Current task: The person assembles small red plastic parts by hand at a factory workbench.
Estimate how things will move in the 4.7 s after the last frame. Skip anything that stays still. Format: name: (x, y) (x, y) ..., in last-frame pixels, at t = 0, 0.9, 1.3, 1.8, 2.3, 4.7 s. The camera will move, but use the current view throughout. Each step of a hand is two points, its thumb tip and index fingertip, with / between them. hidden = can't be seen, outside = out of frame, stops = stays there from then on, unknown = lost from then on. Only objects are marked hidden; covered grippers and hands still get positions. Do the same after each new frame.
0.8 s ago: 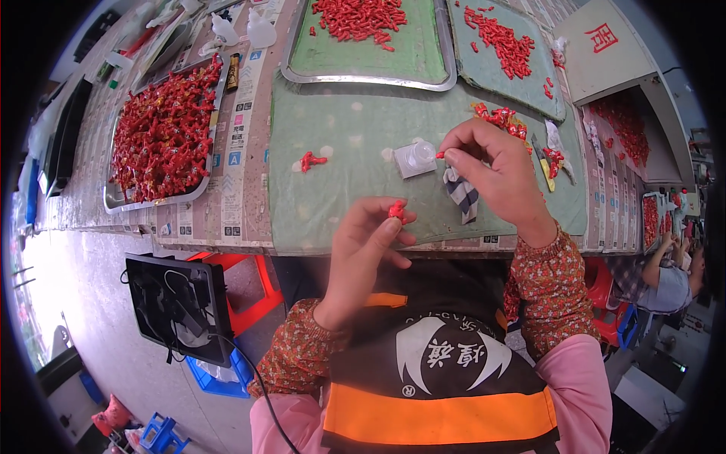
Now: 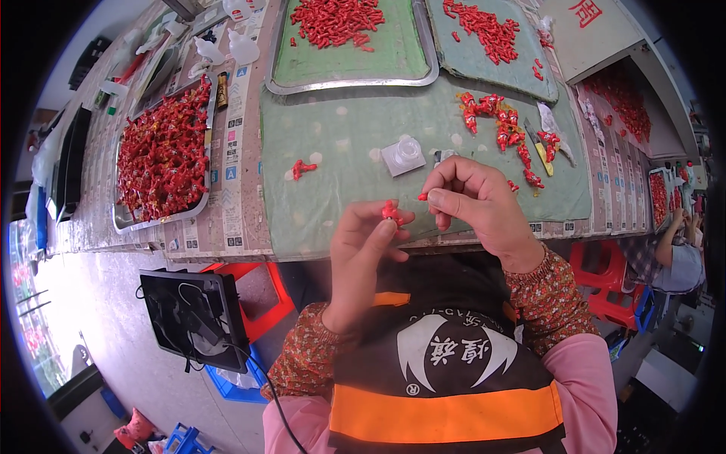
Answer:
red plastic figurine body: (391, 213) (384, 223) (389, 231) (400, 243) (404, 253) (402, 254)
small red plastic limb piece: (423, 196) (398, 220) (400, 225) (406, 238) hidden hidden
left hand: (387, 220)/(389, 204) (386, 229)/(378, 213) (394, 238)/(383, 221) (398, 243)/(393, 231) (395, 246)/(399, 240) (391, 246)/(397, 242)
right hand: (434, 196)/(432, 195) (410, 221)/(412, 217) (411, 228)/(414, 226) (414, 239)/(420, 238) (412, 245)/(420, 243) (411, 243)/(417, 244)

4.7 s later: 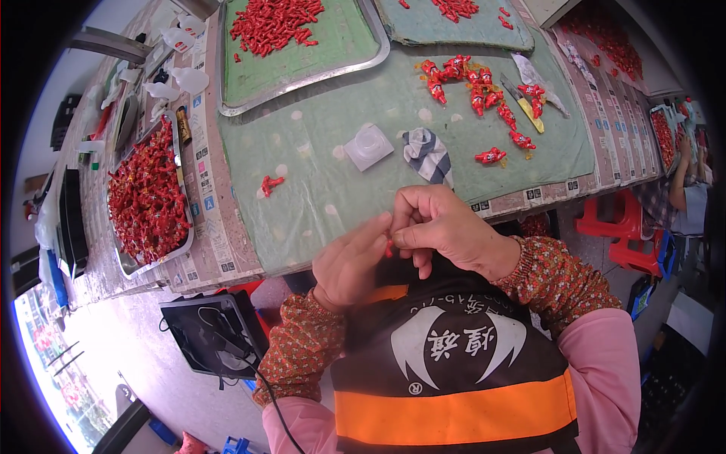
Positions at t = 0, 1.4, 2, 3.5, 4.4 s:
red plastic figurine body: (388, 250) (369, 220) (369, 217) (343, 204) (336, 238)
left hand: (377, 242)/(381, 238) (363, 228)/(357, 217) (361, 218)/(359, 213) (340, 210)/(332, 194) (336, 248)/(324, 232)
right hand: (394, 238)/(401, 236) (397, 227)/(394, 219) (388, 217)/(391, 210) (316, 39)/(316, 35) (277, 187)/(279, 175)

